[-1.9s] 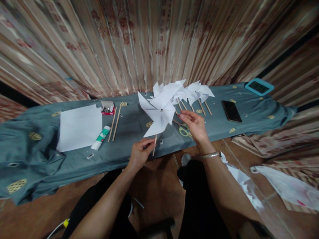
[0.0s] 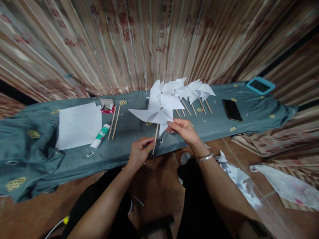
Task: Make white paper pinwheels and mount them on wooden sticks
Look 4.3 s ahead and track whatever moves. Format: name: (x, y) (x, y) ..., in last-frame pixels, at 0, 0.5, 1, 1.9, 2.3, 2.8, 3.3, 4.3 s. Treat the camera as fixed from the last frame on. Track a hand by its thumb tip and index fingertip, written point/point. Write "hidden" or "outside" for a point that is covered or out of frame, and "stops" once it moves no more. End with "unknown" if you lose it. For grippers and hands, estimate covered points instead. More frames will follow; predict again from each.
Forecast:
white paper pinwheel on a wooden stick: (161, 109) (162, 109) (159, 108) (161, 110) (160, 110) (158, 109) (156, 108) (156, 105)
right hand: (167, 122)/(167, 129) (162, 125)/(162, 131) (174, 120)/(172, 125) (181, 112)/(180, 113) (178, 113)/(178, 116) (174, 116)/(174, 121) (170, 118)/(171, 122) (171, 118)/(171, 123)

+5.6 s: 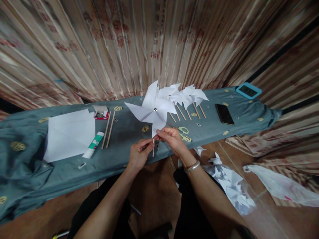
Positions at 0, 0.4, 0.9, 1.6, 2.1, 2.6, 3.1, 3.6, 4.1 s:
white paper pinwheel on a wooden stick: (155, 110) (155, 110) (160, 116) (153, 111) (142, 108) (145, 93) (148, 101) stops
left hand: (155, 144)/(155, 141) (154, 145)/(155, 141) (156, 150)/(157, 146) (154, 144)/(154, 141) (150, 141)/(148, 137) (141, 139)/(138, 132) (141, 143)/(138, 136) (125, 148)/(132, 149) (86, 152)/(105, 158)
right hand: (156, 131)/(157, 137) (167, 122)/(165, 129) (184, 112)/(182, 114) (165, 125)/(165, 129) (144, 134)/(145, 136) (148, 112)/(149, 115) (152, 113)/(154, 115) (131, 124)/(131, 124) (89, 126)/(91, 128)

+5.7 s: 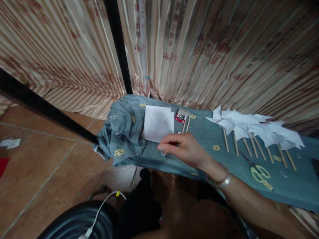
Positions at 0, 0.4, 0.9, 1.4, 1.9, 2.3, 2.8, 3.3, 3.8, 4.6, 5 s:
square white paper sheet: (159, 123) (159, 121) (158, 121) (156, 126) (211, 122) (221, 163) (215, 154) (212, 152) (211, 151) (215, 153) (218, 155)
right hand: (157, 150)/(157, 154) (158, 140)/(156, 141) (157, 133)/(157, 136) (159, 126)/(164, 130) (233, 135)/(230, 133) (238, 181)/(228, 175) (228, 156)/(222, 153) (225, 153)/(220, 149) (224, 153)/(220, 148) (237, 164)/(242, 154) (247, 166)/(245, 154)

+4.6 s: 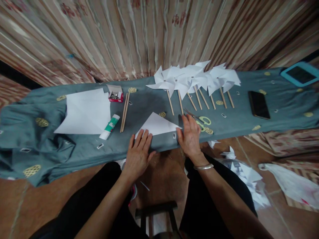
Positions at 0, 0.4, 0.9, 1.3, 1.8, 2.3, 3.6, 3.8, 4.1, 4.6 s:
square white paper sheet: (157, 125) (157, 126) (156, 127) (173, 117) (160, 130) (153, 135) (147, 134) stops
left hand: (153, 150)/(152, 135) (142, 155)/(140, 139) (146, 145)/(140, 128) (158, 145)/(166, 131) (156, 144)/(159, 144) (145, 148)/(147, 143) (151, 154)/(153, 140) stops
right hand: (178, 128)/(181, 116) (185, 126)/(183, 115) (168, 132)/(170, 126) (176, 135)/(172, 135) (178, 142)/(167, 135) (170, 140)/(168, 141) (159, 134)/(159, 128) (158, 133)/(158, 127) stops

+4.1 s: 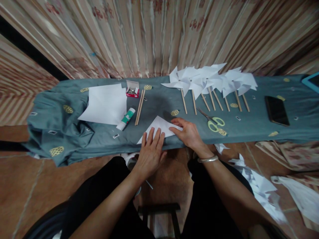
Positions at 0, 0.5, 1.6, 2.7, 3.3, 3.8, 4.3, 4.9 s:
square white paper sheet: (160, 128) (159, 128) (161, 131) (162, 130) (169, 134) (179, 124) (189, 109) (188, 102)
scissors with light green handles: (212, 121) (212, 121) (212, 121) (212, 121) (212, 121) (211, 120) (212, 132) (204, 131)
left hand: (164, 150)/(165, 134) (164, 151)/(164, 134) (141, 149)/(142, 132) (138, 142)/(133, 125) (156, 138)/(152, 127) (169, 134)/(164, 132) (177, 127)/(175, 125) (183, 124)/(181, 120)
right hand: (170, 128)/(169, 122) (170, 127)/(169, 122) (185, 129)/(184, 120) (180, 132)/(179, 124) (189, 132)/(187, 131) (217, 124)/(214, 117) (218, 138)/(217, 132) (202, 134)/(207, 116)

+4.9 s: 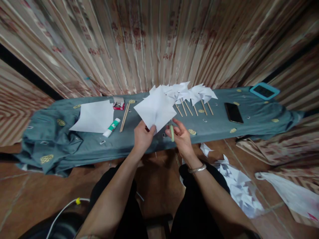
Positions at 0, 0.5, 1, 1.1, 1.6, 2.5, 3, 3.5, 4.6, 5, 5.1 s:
square white paper sheet: (156, 110) (157, 115) (132, 108) (134, 109) (138, 110) (137, 110) (138, 110) (138, 110) (144, 114) (146, 113) (147, 116)
scissors with light green handles: (172, 131) (174, 129) (158, 148) (157, 146) (157, 142) (156, 143) (156, 142) (156, 143) (157, 142) stops
left hand: (155, 127)/(154, 124) (162, 128)/(160, 125) (143, 119)/(137, 113) (144, 119)/(139, 114) (147, 121)/(143, 119) (148, 121)/(144, 118) (147, 121)/(143, 117) (147, 120)/(143, 118) (147, 124)/(144, 120) (149, 125)/(145, 121) (149, 126)/(146, 122)
right hand: (165, 131)/(172, 120) (167, 126)/(171, 122) (155, 155)/(152, 149) (154, 154)/(151, 149) (152, 149)/(149, 146) (152, 149)/(150, 146) (152, 151)/(150, 146) (151, 152)/(151, 146) (152, 150)/(151, 144) stops

